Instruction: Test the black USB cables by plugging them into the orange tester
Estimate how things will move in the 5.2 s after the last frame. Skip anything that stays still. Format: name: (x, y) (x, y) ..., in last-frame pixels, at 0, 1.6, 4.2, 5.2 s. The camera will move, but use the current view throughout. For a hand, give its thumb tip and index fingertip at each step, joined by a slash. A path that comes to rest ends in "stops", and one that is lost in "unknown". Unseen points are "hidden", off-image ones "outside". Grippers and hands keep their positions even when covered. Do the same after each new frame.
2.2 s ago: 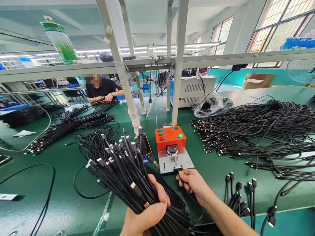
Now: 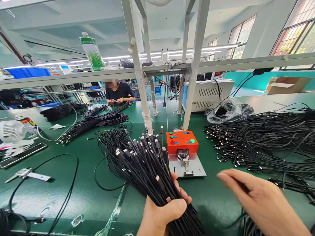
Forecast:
bundle of black USB cables: (155, 180) (148, 193) (149, 186) (145, 188)
black USB cable: hidden hidden (221, 214) (204, 202)
left hand: (184, 202)/(175, 178) (182, 220)/(172, 202) (177, 202)/(171, 188) (170, 203)/(167, 190)

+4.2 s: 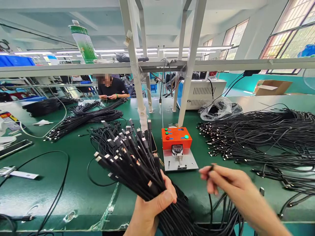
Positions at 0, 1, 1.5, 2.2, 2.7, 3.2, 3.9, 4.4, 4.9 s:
bundle of black USB cables: (145, 177) (141, 179) (139, 177) (158, 168) (141, 176) (143, 175) (141, 176) (150, 170) (143, 174)
black USB cable: (211, 200) (195, 192) (195, 191) hidden hidden hidden hidden hidden hidden
black USB cable: hidden hidden hidden (181, 168) (197, 191) (195, 191) (197, 195) hidden hidden
left hand: (171, 190)/(166, 178) (165, 192)/(162, 181) (161, 188)/(162, 178) (188, 183)/(175, 168) (167, 190)/(162, 180) (172, 191)/(166, 180) (162, 181)/(163, 176) (173, 182)/(165, 169) (174, 189)/(167, 176)
right hand: (205, 174)/(201, 179) (182, 171)/(182, 178) (183, 171)/(182, 179) (194, 170)/(192, 167) (189, 173)/(188, 183) (182, 172)/(182, 182) (183, 170)/(182, 181) (215, 174)/(223, 187) (194, 160)/(191, 169)

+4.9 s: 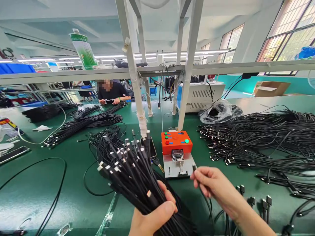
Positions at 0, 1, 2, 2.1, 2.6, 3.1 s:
bundle of black USB cables: (142, 185) (143, 187) (150, 183) (152, 183) (152, 181) (144, 189)
black USB cable: hidden hidden hidden hidden (184, 171) (215, 200)
left hand: (174, 202)/(167, 187) (168, 197)/(167, 190) (181, 201)/(171, 180) (184, 202)/(174, 179) (182, 197)/(168, 183) (172, 204)/(166, 188)
right hand: (195, 168)/(192, 177) (182, 177)/(183, 186) (210, 183)/(207, 179) (194, 179)/(191, 175) (196, 147)/(190, 145) (189, 184)/(189, 193)

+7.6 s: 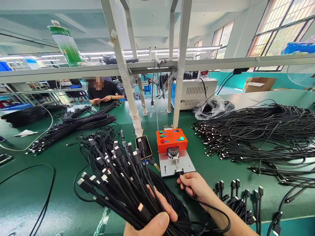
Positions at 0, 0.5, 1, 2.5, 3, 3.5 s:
bundle of black USB cables: hidden (142, 188) (152, 186) (123, 209) hidden hidden
black USB cable: hidden hidden (184, 173) (198, 204) stops

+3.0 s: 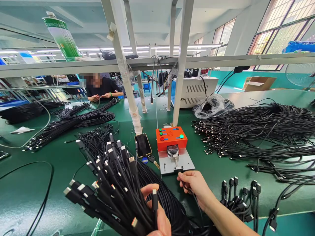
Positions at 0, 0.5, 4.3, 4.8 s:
black USB cable: hidden hidden (188, 167) (210, 170)
right hand: (178, 173)/(179, 181) (179, 173)/(178, 181) (189, 169)/(185, 169) (230, 128)/(221, 126)

